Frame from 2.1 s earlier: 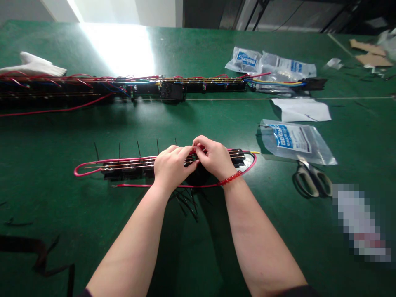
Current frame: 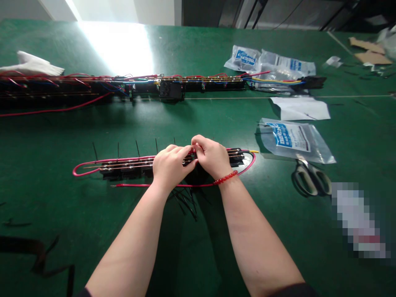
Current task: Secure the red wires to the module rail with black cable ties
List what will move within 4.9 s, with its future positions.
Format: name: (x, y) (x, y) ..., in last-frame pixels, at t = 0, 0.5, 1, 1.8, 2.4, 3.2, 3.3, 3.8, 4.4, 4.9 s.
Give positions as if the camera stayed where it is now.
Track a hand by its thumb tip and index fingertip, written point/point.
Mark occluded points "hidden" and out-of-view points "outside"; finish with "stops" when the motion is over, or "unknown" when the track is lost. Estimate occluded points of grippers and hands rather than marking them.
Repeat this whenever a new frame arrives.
left hand: (193, 157)/(191, 149) (194, 158)/(192, 149) (193, 158)/(191, 151) (193, 158)/(192, 150) (192, 158)/(191, 150) (196, 158)/(190, 153) (197, 158)/(191, 153) (198, 159)/(192, 153) (191, 155)/(194, 148) (202, 162)/(193, 150)
right hand: (196, 145)/(192, 147) (195, 145)/(192, 146) (195, 145)/(194, 147) (197, 148)/(193, 152) (197, 147)/(193, 150) (224, 147)/(220, 147) (227, 145)/(221, 147) (219, 146)/(218, 152) (218, 145)/(218, 153) (216, 147)/(215, 154)

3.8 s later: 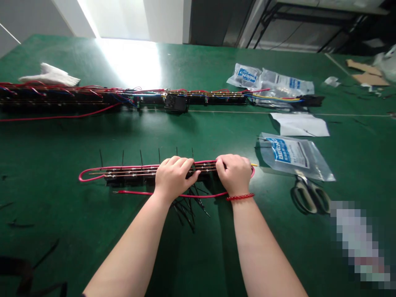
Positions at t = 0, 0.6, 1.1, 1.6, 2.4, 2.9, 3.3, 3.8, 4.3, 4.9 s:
short black module rail with red wires: (176, 172) (173, 173) (171, 173) (171, 168) (171, 168) (171, 169) (171, 168) (170, 168) (167, 167) (166, 167)
left hand: (197, 170)/(192, 163) (192, 166)/(194, 159) (201, 173)/(193, 161) (199, 173)/(195, 159) (200, 172)/(196, 160) (199, 171)/(196, 161) (197, 170)/(195, 161) (200, 173)/(195, 158) (205, 177)/(196, 156) (196, 170)/(197, 160)
right hand: (219, 158)/(218, 164) (218, 158)/(218, 165) (216, 159)/(214, 165) (214, 162)/(211, 163) (213, 164)/(211, 163) (205, 167)/(209, 164) (199, 171)/(205, 162) (199, 171)/(205, 163) (197, 169)/(201, 162) (198, 171)/(201, 162)

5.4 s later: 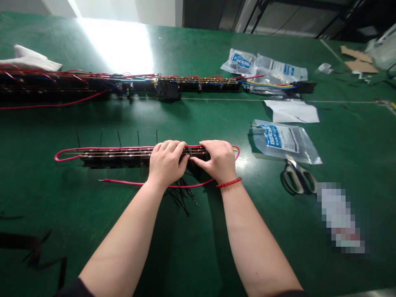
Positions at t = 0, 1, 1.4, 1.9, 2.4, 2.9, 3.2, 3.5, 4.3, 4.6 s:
right hand: (191, 157)/(199, 144) (191, 155)/(199, 144) (192, 153)/(199, 144) (192, 154)/(199, 143) (192, 154)/(199, 143) (192, 154)/(204, 133) (193, 153)/(207, 133) (193, 152)/(205, 138) (193, 152)/(203, 143) (197, 152)/(202, 142)

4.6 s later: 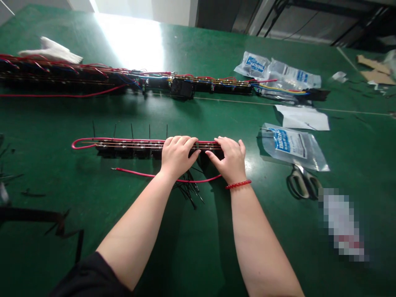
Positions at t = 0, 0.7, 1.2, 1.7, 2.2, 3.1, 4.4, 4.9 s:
black cable tie: hidden hidden hidden hidden hidden (187, 182) (198, 170) (199, 169)
right hand: (208, 150)/(213, 141) (189, 183)/(185, 186) (186, 185)/(183, 186) (187, 186)/(184, 183) (188, 184)/(188, 185) (187, 184)/(189, 185) (203, 172)/(204, 168) (204, 171)/(207, 170)

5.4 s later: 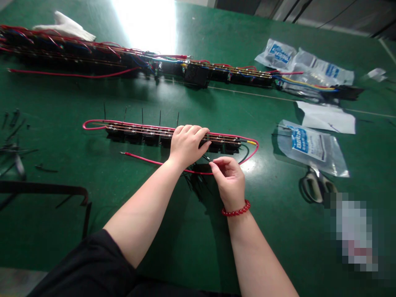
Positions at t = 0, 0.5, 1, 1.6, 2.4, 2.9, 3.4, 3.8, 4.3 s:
black cable tie: (208, 159) (208, 160) (211, 161) (212, 162) (219, 158) (233, 154) (223, 144) (221, 143) (220, 143)
left hand: (209, 141)/(208, 133) (209, 141)/(209, 133) (209, 141)/(208, 133) (209, 141)/(209, 132) (209, 141)/(209, 133) (214, 145)/(216, 140) (212, 139)/(213, 138) (213, 141)/(213, 141) (212, 141)/(212, 144)
right hand: (211, 163)/(213, 161) (212, 164)/(212, 162) (216, 166)/(217, 162) (218, 167)/(219, 166) (225, 161)/(226, 161) (237, 156)/(239, 155) (231, 146)/(233, 145) (226, 145)/(227, 143) (224, 145)/(226, 143)

